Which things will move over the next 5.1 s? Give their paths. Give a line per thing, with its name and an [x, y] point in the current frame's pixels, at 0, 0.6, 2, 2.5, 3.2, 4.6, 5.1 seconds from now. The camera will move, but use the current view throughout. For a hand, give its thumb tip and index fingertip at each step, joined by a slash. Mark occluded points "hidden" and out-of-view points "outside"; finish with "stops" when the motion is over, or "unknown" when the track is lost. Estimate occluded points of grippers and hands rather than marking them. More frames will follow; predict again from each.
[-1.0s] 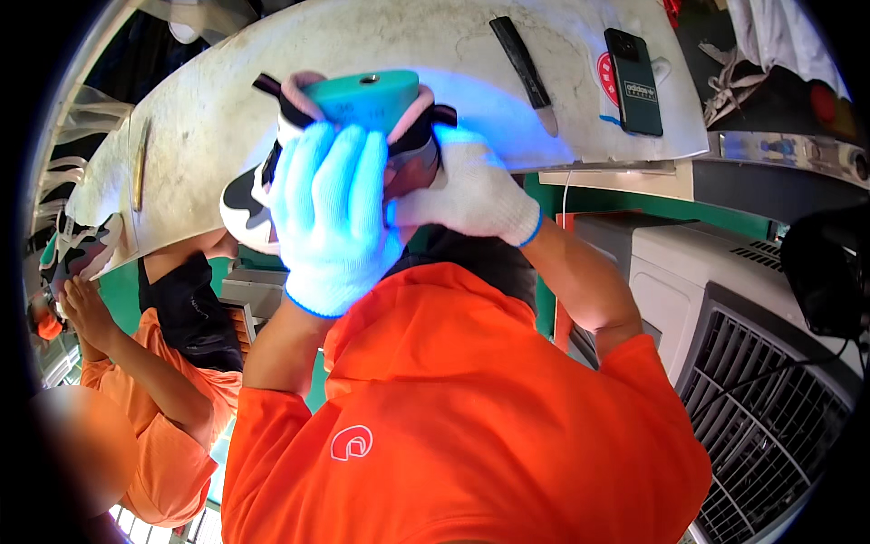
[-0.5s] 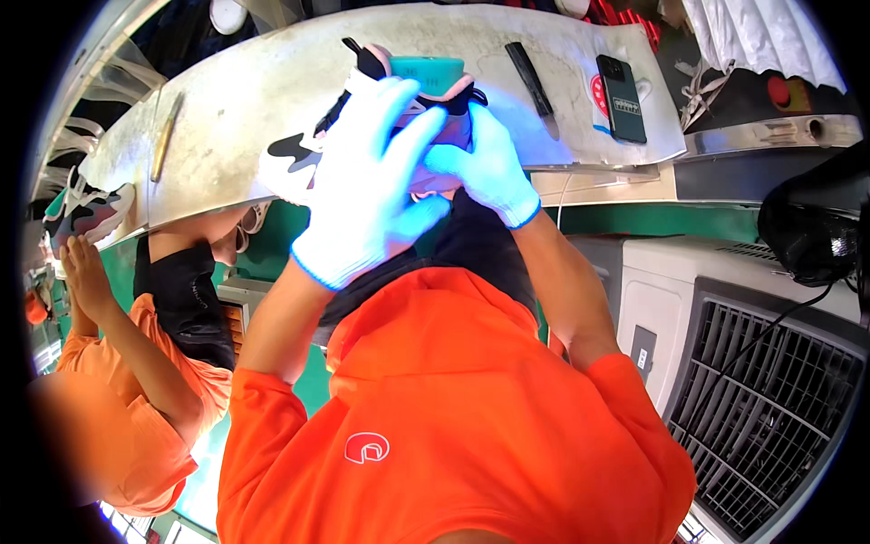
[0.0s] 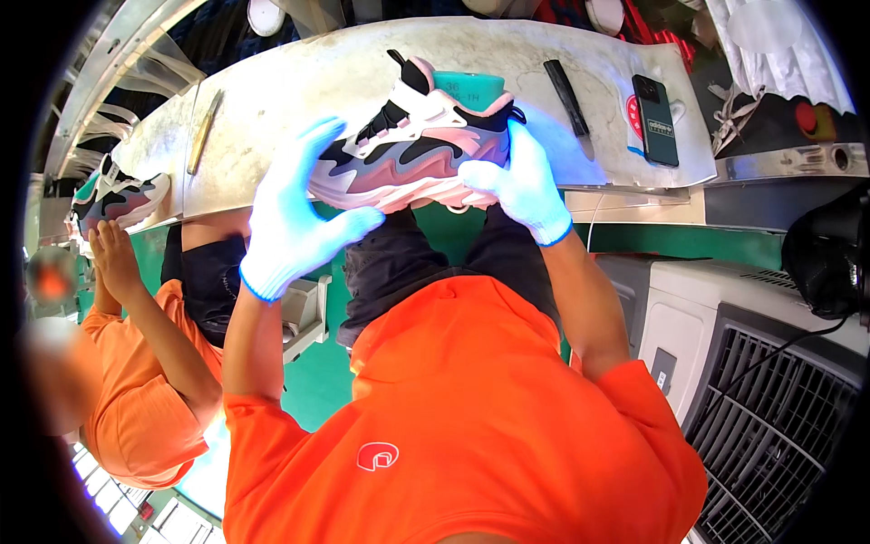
pink, black and white sneaker on teal last: [408, 150] [433, 154] [427, 107] [420, 104] [429, 121] [419, 191] hidden
black-handled scraper tool: [568, 103] [568, 103] [553, 76] [515, 143] [576, 120] stops
left hand: [370, 213]/[337, 124] [437, 195]/[380, 128] [428, 159]/[380, 84] [400, 146]/[372, 85] [417, 170]/[393, 99] [372, 163]/[365, 116] [455, 146]/[445, 97]
right hand: [460, 167]/[469, 122] [454, 187]/[464, 149] [533, 89]/[566, 58] [495, 156]/[511, 156] [509, 116]/[547, 67] [473, 223]/[466, 152] outside

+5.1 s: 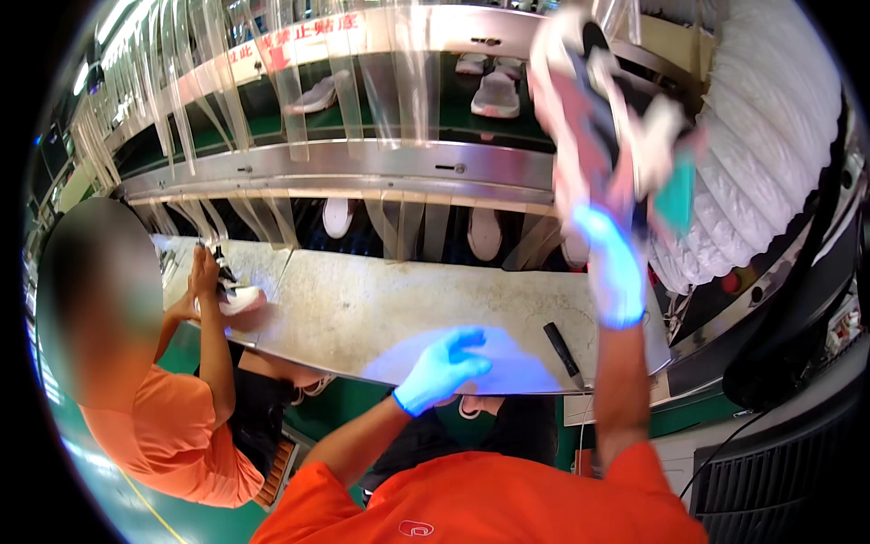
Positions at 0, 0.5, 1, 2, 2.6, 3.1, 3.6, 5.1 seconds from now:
black and white shoe upper on teal last: [484, 231] [484, 231] [474, 240] [445, 369] [443, 374] [487, 339] [502, 356] [504, 371]
white and pink shoe sole: [496, 94] [496, 94] [492, 93] [490, 139] [501, 357] [527, 396] [523, 406] [501, 420]
left hand: [484, 364]/[480, 330] [462, 387]/[452, 363] [500, 247]/[475, 225] [441, 417]/[454, 405] [430, 444]/[427, 408] [480, 374]/[476, 326] [490, 401]/[495, 391] [489, 428]/[466, 416]
right hand: [583, 218]/[582, 186] [502, 37]/[503, 26] [474, 121]/[486, 121] [490, 176]/[488, 152] [505, 422]/[528, 393] [520, 426]/[526, 405] [531, 404]/[536, 380] [504, 430]/[518, 401]

